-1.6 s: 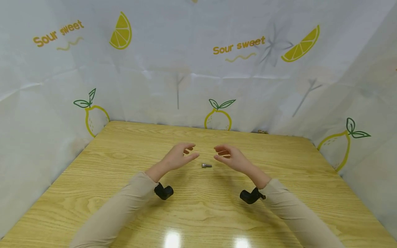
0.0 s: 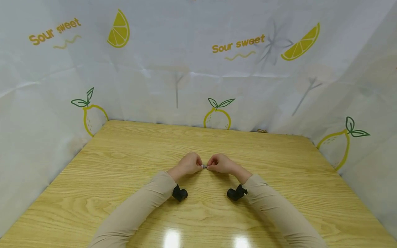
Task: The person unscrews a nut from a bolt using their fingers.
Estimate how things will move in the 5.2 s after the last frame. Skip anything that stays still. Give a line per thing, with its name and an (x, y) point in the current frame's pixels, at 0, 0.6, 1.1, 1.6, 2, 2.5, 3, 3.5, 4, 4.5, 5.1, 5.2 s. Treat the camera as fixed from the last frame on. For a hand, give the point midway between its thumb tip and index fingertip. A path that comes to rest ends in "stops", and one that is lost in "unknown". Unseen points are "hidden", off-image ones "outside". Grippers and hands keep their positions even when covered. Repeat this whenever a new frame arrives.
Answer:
silver metal bolt: (205, 167) (204, 157) (204, 153) (204, 157) stops
small silver nut: (205, 167) (202, 157) (203, 153) (204, 157) stops
left hand: (207, 168) (206, 159) (206, 155) (208, 158) (207, 161) stops
right hand: (213, 168) (211, 159) (212, 154) (210, 157) (209, 160) stops

